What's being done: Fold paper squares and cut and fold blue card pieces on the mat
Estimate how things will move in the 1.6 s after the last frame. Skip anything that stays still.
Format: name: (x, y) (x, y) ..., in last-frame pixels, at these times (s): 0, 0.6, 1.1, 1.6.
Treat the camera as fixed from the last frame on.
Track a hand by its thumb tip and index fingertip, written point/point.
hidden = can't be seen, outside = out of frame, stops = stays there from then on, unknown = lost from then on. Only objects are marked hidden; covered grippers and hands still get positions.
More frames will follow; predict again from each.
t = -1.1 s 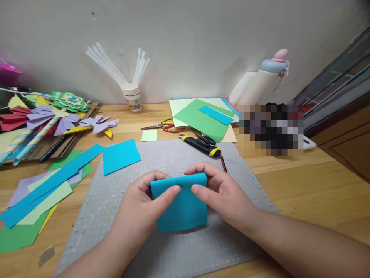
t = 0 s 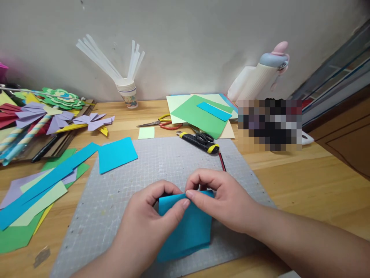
large blue card sheet: (186, 226) (172, 203) (175, 219) (183, 237)
left hand: (186, 197)/(182, 202) (165, 175)/(158, 186) (176, 185)/(172, 191) (178, 195)/(177, 203)
right hand: (187, 192)/(188, 196) (200, 169)/(203, 175) (182, 186)/(189, 190) (176, 195)/(184, 197)

